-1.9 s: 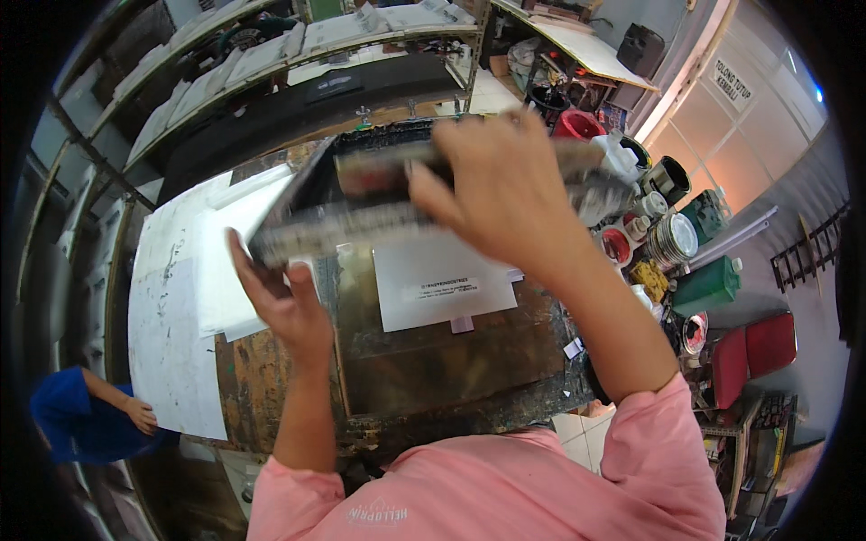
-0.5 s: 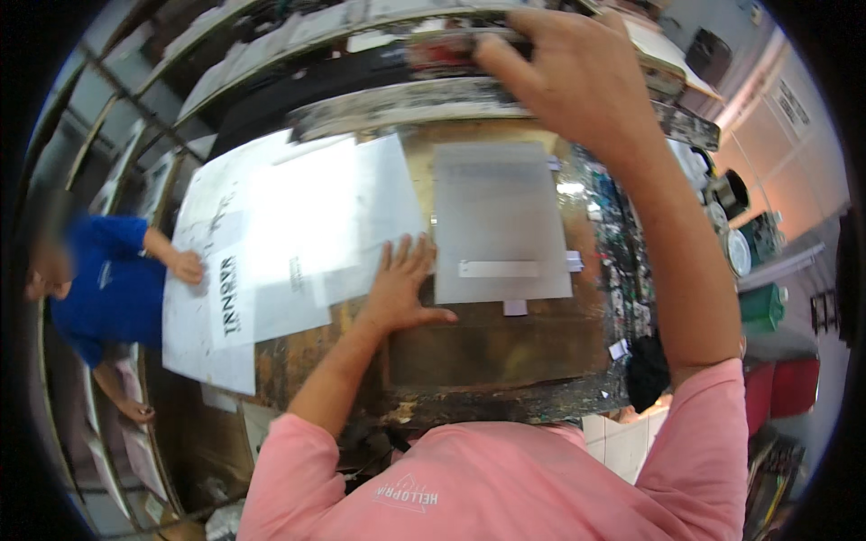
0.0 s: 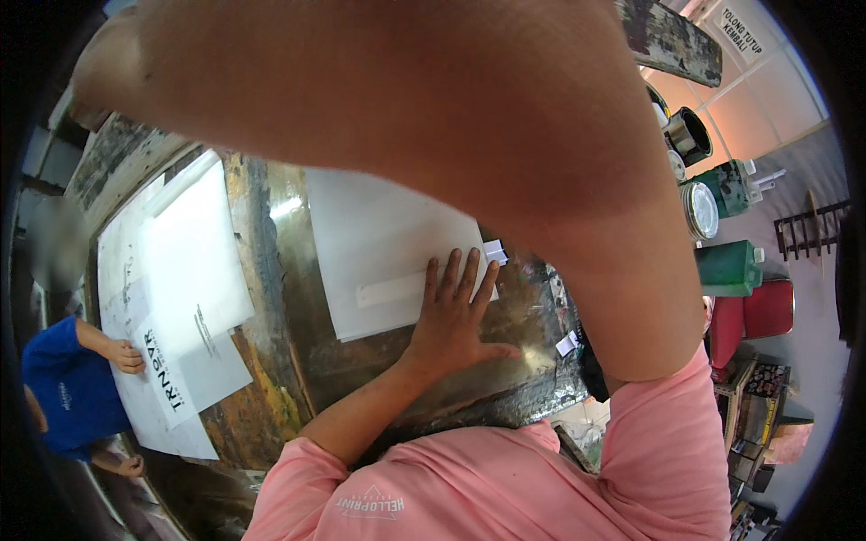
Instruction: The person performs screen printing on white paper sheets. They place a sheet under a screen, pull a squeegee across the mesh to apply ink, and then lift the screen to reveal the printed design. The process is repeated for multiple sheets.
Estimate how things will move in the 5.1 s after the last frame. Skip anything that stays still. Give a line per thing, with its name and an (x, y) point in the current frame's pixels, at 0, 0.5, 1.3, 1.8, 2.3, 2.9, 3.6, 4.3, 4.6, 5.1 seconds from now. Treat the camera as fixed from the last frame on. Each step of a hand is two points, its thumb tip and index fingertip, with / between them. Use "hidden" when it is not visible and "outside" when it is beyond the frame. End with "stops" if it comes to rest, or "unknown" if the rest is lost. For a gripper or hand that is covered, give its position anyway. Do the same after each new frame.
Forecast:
ink-stained screen printing frame: (176, 146) (389, 231) (394, 219) (362, 206) (224, 63) (234, 188) (178, 124) (377, 221) (395, 212) (390, 218)
wooden squeegee: (101, 108) (440, 321) (373, 105) (425, 276) outside (311, 61) (104, 91) (438, 299) (433, 304) (367, 96)
white paper sheet: (399, 250) hidden hidden (379, 368) (395, 219) (202, 323) (180, 498) (180, 498) (180, 498) hidden
left hand: (515, 354)/(491, 267) (327, 374)/(281, 326) (350, 387)/(276, 343) (271, 353)/(205, 311) (302, 149)/(299, 145) (166, 378)/(154, 392) (506, 344)/(472, 247) (318, 363)/(263, 315) (353, 376)/(295, 337) (352, 393)/(278, 349)
right hand: (192, 51)/outside (400, 345)/(410, 316) (334, 127)/(354, 109) (375, 294)/(400, 250) outside (252, 79)/(329, 31) (227, 20)/(338, 20) (383, 321)/(409, 287) (406, 323)/(398, 288) (329, 124)/(349, 107)

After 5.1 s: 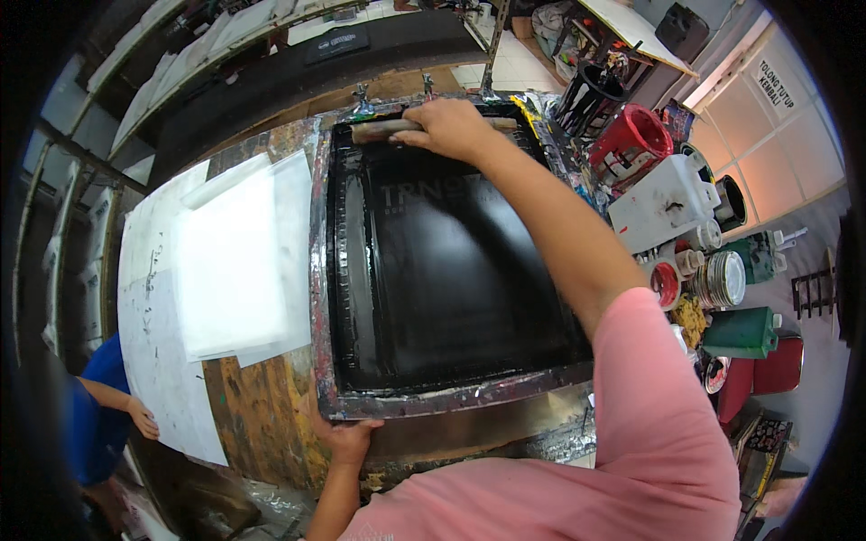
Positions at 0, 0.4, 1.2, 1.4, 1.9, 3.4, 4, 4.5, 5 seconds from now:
ink-stained screen printing frame: (447, 257) (449, 248) (376, 68) (329, 125) (376, 166) (370, 201) (404, 285) (455, 244) (446, 250)
wooden squeegee: (436, 128) (490, 320) outside outside (528, 47) (551, 92) (528, 214) (483, 338) (435, 126)
white paper sheet: hidden hidden (451, 276) (451, 276) (450, 291) (186, 534) (186, 534) (186, 534) hidden
white paper sheet: hidden hidden hidden hidden hidden (458, 297) (486, 383) hidden hidden
left hand: (388, 424)/(314, 371) (380, 398)/(317, 354) (342, 162)/(339, 166) (301, 179)/(304, 183) (365, 176)/(353, 162) (525, 395)/(509, 312) (397, 349)/(327, 292) (388, 406)/(331, 358) (389, 419)/(315, 363)
right hand: (395, 151)/(415, 136) (445, 335)/(466, 306) outside outside/(512, 4) (399, 25)/(514, 32) (401, 80)/(492, 119) (390, 244)/(467, 175) (452, 357)/(452, 324) (393, 145)/(415, 133)

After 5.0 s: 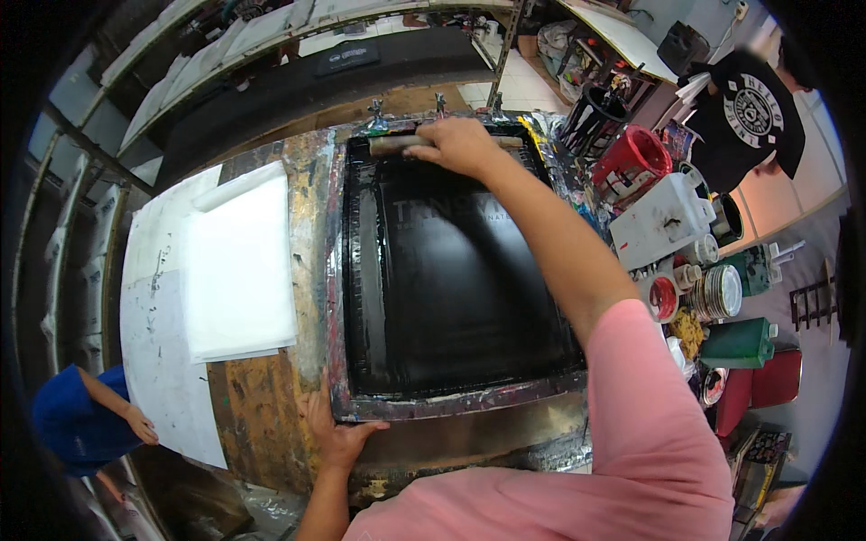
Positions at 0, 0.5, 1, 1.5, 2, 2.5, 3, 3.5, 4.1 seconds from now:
ink-stained screen printing frame: (453, 264) (472, 266) (426, 163) (387, 219) (396, 243) (420, 201) (386, 232) (446, 213) (432, 211)
wooden squeegee: (447, 143) (501, 359) (543, 69) (529, 124) (525, 180) (542, 110) (522, 136) (557, 131) (329, 138)
white paper sheet: hidden hidden (463, 276) (378, 306) (210, 337) (278, 341) (230, 338) stops
white paper sheet: hidden hidden hidden hidden hidden hidden hidden (414, 272) (473, 290)
left hand: (394, 427)/(322, 369) (382, 406)/(317, 352) (372, 187)/(361, 175) (246, 296)/(249, 301) (265, 346)/(217, 315) (424, 360)/(362, 295) (405, 382)/(343, 314) (496, 401)/(467, 324) (506, 375)/(467, 301)
right hand: (406, 160)/(427, 149) (450, 371)/(473, 339) (420, 64)/(503, 59) (439, 96)/(493, 51) (453, 165)/(525, 139) (427, 87)/(524, 109) (430, 126)/(494, 71) (425, 75)/(542, 152) (404, 74)/(534, 153)

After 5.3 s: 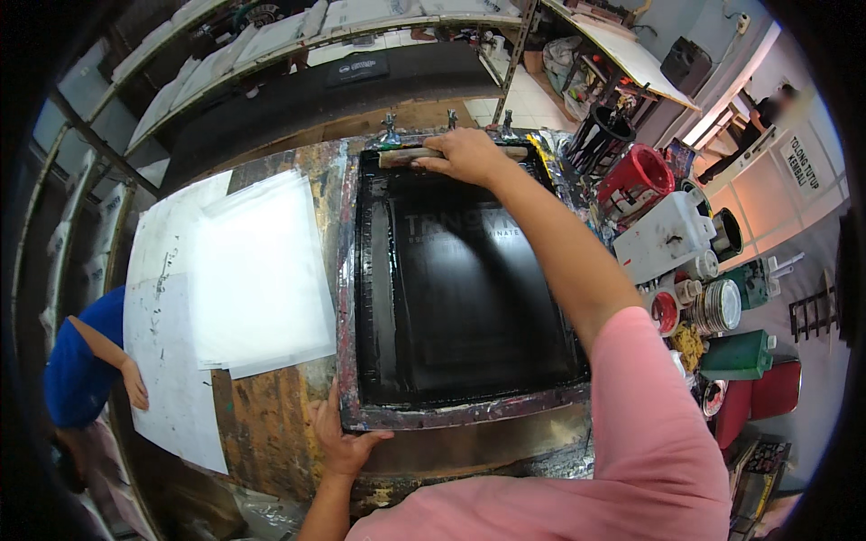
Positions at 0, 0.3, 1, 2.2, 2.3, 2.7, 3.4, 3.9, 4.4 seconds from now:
ink-stained screen printing frame: (460, 277) (467, 276) (468, 207) (443, 237) (442, 212) (474, 221) (464, 230) (471, 211) (481, 291)
wooden squeegee: (453, 156) (473, 243) (586, 130) (589, 176) (588, 147) (590, 157) (595, 161) (596, 146) (528, 364)
white paper sheet: hidden hidden (469, 290) (235, 353) (251, 354) (361, 351) (120, 431) stops
white paper sheet: hidden hidden hidden hidden (274, 275) (397, 252) (419, 296) (471, 297) (457, 413)
left hand: (398, 439)/(333, 379) (389, 422)/(331, 372) (367, 210)/(355, 195) (331, 365)/(285, 312) (386, 376)/(344, 306) (498, 402)/(460, 327) (508, 394)/(488, 325) (547, 415)/(538, 344) (375, 406)/(316, 343)
right hand: (416, 171)/(432, 159) (432, 259)/(449, 239) (448, 125)/(524, 122) (475, 158)/(536, 125) (476, 150)/(532, 104) (458, 76)/(567, 161) (441, 93)/(556, 183) (458, 62)/(563, 161) (474, 380)/(492, 342)

